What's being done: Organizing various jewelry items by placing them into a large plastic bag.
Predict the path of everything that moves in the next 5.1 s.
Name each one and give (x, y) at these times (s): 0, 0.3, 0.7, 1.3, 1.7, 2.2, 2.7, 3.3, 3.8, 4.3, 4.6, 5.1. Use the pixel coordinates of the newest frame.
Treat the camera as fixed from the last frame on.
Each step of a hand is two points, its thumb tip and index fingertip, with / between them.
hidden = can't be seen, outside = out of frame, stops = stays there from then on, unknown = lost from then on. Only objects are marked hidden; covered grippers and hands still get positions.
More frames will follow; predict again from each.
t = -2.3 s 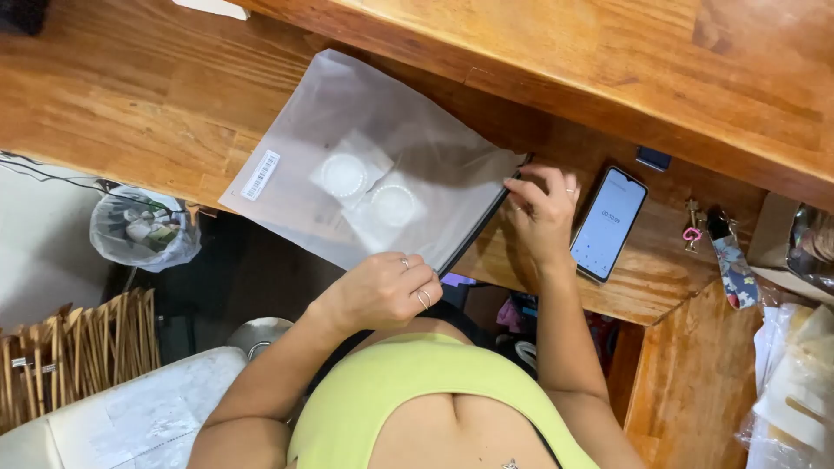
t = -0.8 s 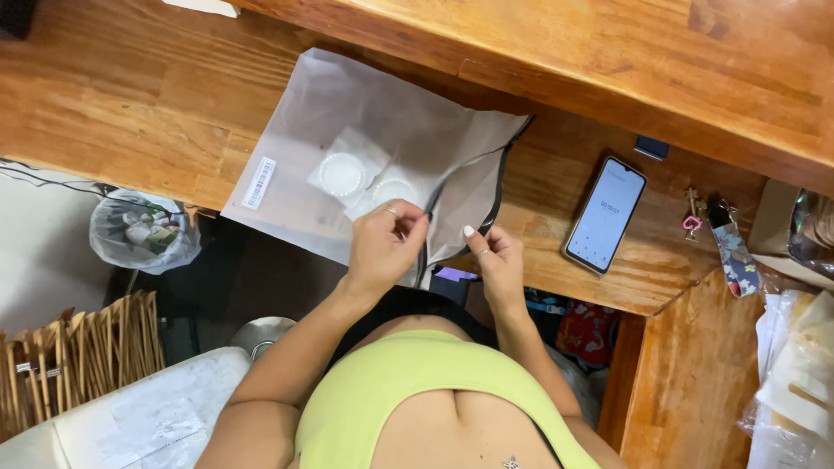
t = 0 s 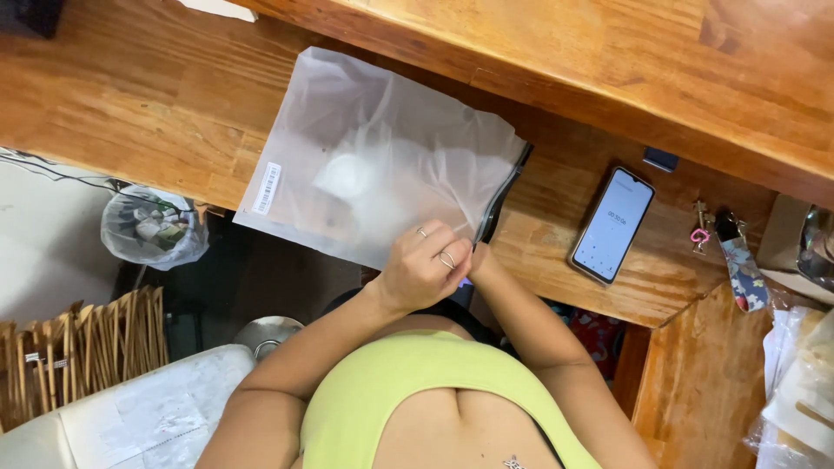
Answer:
large frosted plastic zipper bag: (378, 163) (376, 162) (374, 161) (371, 161) (368, 160) (368, 162) (361, 160) (330, 157) (339, 153) (338, 152) (342, 147) (345, 151)
packaged beaded bracelet on white card: (388, 202) (398, 207) (516, 232) (512, 221) (509, 206) (509, 206) (509, 206) (509, 206) (509, 206) (507, 213) (505, 217) (514, 207)
packaged beaded bracelet on white card: (345, 173) (345, 173) (345, 173) (345, 173) (345, 173) (324, 170) (353, 200) (485, 214) (532, 172) (520, 159) stops
left hand: (469, 246)/(464, 249) (464, 238)/(455, 244) (433, 219)/(431, 229) (437, 219)/(436, 225) (449, 226)/(448, 228) (467, 244)/(463, 249) (447, 223)/(439, 229) (427, 208)/(424, 216) (434, 218)/(429, 223) (435, 219)/(431, 221) (438, 221)/(436, 222) (436, 226)/(434, 229)
right hand: (440, 207)/(443, 203) (428, 208)/(434, 182) (524, 232)/(559, 208) (519, 209)/(535, 192) (472, 216)/(466, 209) (350, 207)/(325, 157) (367, 197)/(359, 182) (517, 228)/(499, 206) (544, 190)/(546, 181) (494, 231)/(549, 187) (488, 236)/(535, 203) (537, 222)/(551, 198)

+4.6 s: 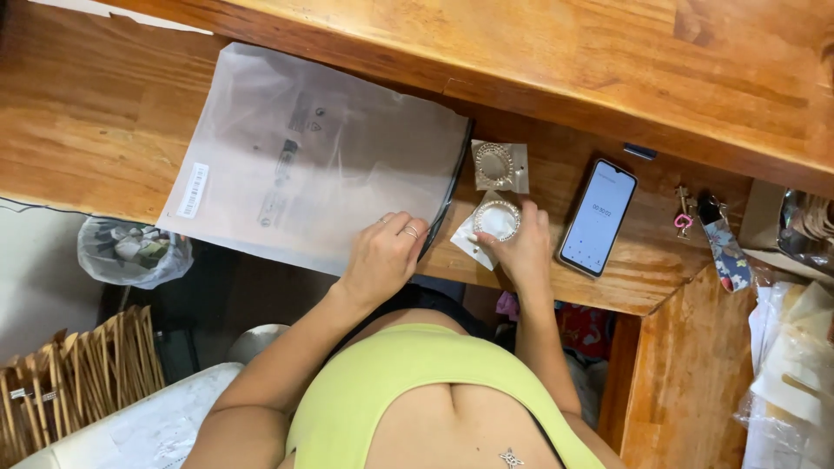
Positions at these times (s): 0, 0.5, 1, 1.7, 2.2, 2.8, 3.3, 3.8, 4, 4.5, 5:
large frosted plastic zipper bag: (319, 163) (322, 167) (334, 176) (327, 173) (326, 173) (345, 178) (345, 177) (350, 182) (341, 185) stops
packaged beaded bracelet on white card: (490, 227) (498, 226) (358, 191) (312, 193) stops
packaged beaded bracelet on white card: (499, 167) (499, 167) (499, 167) (497, 166) (505, 194) (435, 198) (349, 196) stops
left hand: (424, 231)/(422, 232) (422, 237)/(420, 239) (437, 250)/(439, 250) (431, 241)/(442, 233) (426, 239)/(435, 223) (443, 254)/(462, 229) (441, 255)/(459, 232) (457, 220)/(463, 203) (468, 142)/(468, 103) (468, 109)/(458, 102) (461, 104)/(451, 114)
right hand: (475, 239)/(520, 201) (523, 226)/(536, 200) (425, 208)/(429, 184) (500, 182)/(515, 128) (509, 191)/(525, 179) (452, 210)/(465, 175) (462, 217)/(454, 210) (486, 158)/(489, 151) (475, 159)/(480, 148) (461, 212)/(465, 212) (457, 280)/(460, 284)

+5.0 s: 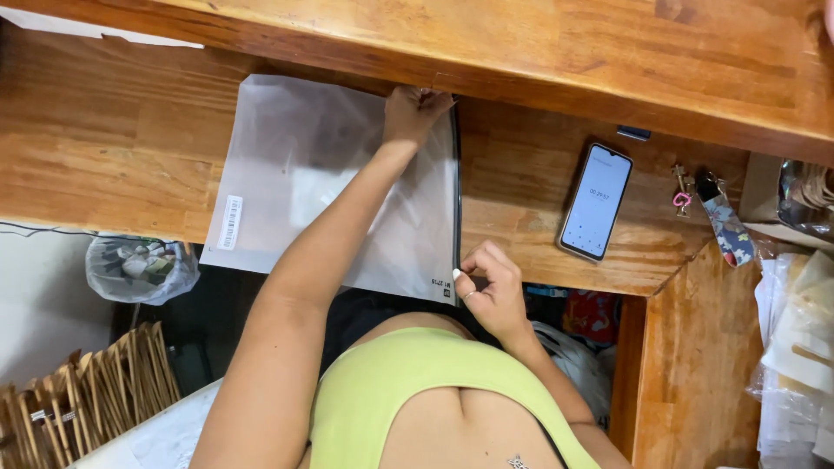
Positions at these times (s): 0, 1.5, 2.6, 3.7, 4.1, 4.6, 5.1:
left hand: (453, 98)/(444, 109) (445, 287)/(432, 288) (448, 298)/(432, 297) (448, 275)/(425, 260) (435, 256)/(435, 248) (437, 258)/(429, 269) (434, 236)/(439, 234)
right hand: (460, 273)/(464, 277) (445, 274)/(445, 267) (485, 192)/(480, 196) (456, 231)/(456, 237) (459, 219)/(457, 226) (491, 165)/(490, 181) (465, 209)/(465, 213)

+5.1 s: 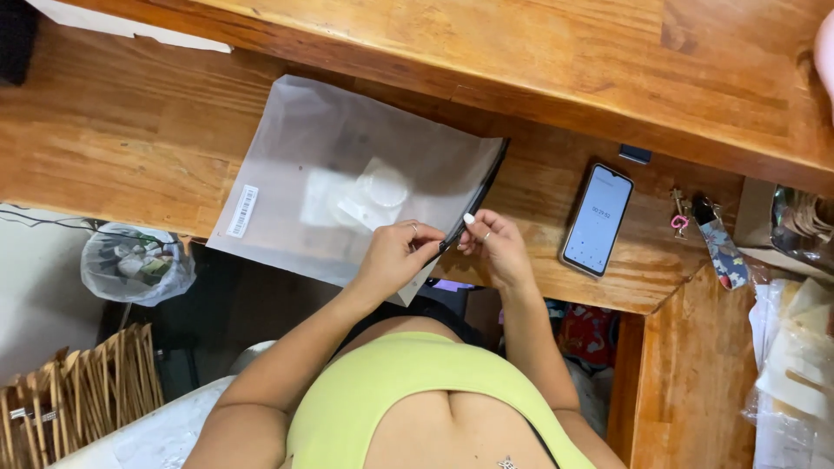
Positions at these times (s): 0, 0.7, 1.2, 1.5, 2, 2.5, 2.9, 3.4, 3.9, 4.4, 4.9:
large frosted plastic zipper bag: (358, 189) (367, 187) (353, 182) (349, 179) (347, 174) (345, 172) (341, 171) (337, 176) (331, 177) (327, 170) (335, 165)
packaged beaded bracelet on white card: (330, 198) (330, 198) (330, 198) (330, 198) (330, 198) (330, 198) (330, 198) (292, 183) (284, 180) (400, 186) (514, 176)
packaged beaded bracelet on white card: (375, 194) (375, 194) (353, 195) (418, 203) (515, 225) (500, 212) stops
left hand: (439, 244)/(444, 241) (458, 249)/(463, 248) (451, 267)/(458, 259) (426, 241)/(439, 237) (404, 215)/(406, 220) (415, 228)/(418, 230) (429, 248)/(440, 256) (430, 255)/(439, 259) (428, 259)/(441, 261) (402, 217)/(416, 223) (417, 221)/(425, 232)
right hand: (469, 220)/(468, 224) (459, 242)/(460, 242) (406, 194)/(395, 190) (409, 212)/(414, 207) (524, 230)/(514, 226) (474, 241)/(484, 221) (401, 198)/(395, 187) (339, 183)/(337, 162) (323, 196)/(319, 170) (409, 208)/(410, 206) (534, 196)/(518, 183)

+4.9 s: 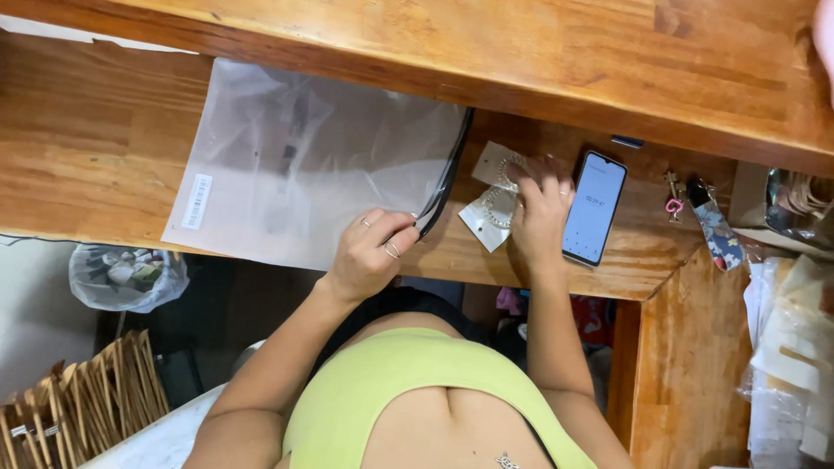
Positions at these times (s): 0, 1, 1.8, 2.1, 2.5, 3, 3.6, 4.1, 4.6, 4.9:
packaged beaded bracelet on white card: (504, 169) (503, 157) (503, 157) (503, 157) (503, 157) (503, 157) (501, 151) (506, 197) (435, 225) (404, 196)
packaged beaded bracelet on white card: (491, 216) (480, 231) (452, 215) (419, 200) (396, 200) (301, 176) stops
left hand: (406, 223)/(416, 233) (418, 235)/(425, 219) (408, 247)/(420, 206) (418, 245)/(439, 212) (419, 251)/(443, 213) (419, 250)/(439, 220) (412, 250)/(431, 229) (410, 243)/(426, 221) (410, 241)/(434, 218) (410, 241)/(440, 219)
right hand: (525, 186)/(508, 173) (457, 254)/(501, 199) (447, 234)/(457, 199) (435, 223)/(433, 194) (439, 214)/(439, 202) (418, 229)/(405, 228) (502, 166)/(532, 120) (504, 193)/(527, 188) (451, 217)/(460, 183) (427, 203)/(429, 174)

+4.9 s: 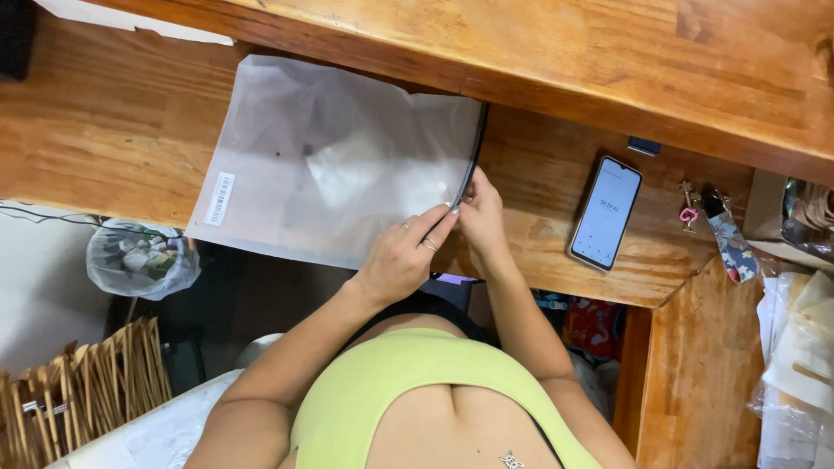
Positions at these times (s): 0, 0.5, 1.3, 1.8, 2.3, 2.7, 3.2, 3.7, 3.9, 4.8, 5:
packaged beaded bracelet on white card: (424, 189) (382, 196) (370, 204) (370, 204) (365, 211) (383, 201) stops
left hand: (428, 232)/(459, 212) (427, 235)/(456, 216) (435, 238)/(444, 219) (436, 235)/(443, 219) (447, 246)/(457, 234) (441, 231)/(435, 207) (455, 130)/(452, 114) (476, 108)/(470, 108) (465, 105)/(458, 111) (488, 172)/(482, 132) (469, 283)/(453, 246)
right hand: (445, 198)/(448, 171) (442, 207)/(442, 189) (501, 200)/(495, 187) (442, 222)/(437, 220) (420, 213)/(405, 194) (495, 193)/(480, 185) (470, 138)/(480, 130) (476, 122)/(472, 126) (471, 136)/(466, 142) (456, 273)/(467, 250) (469, 265)/(452, 260)

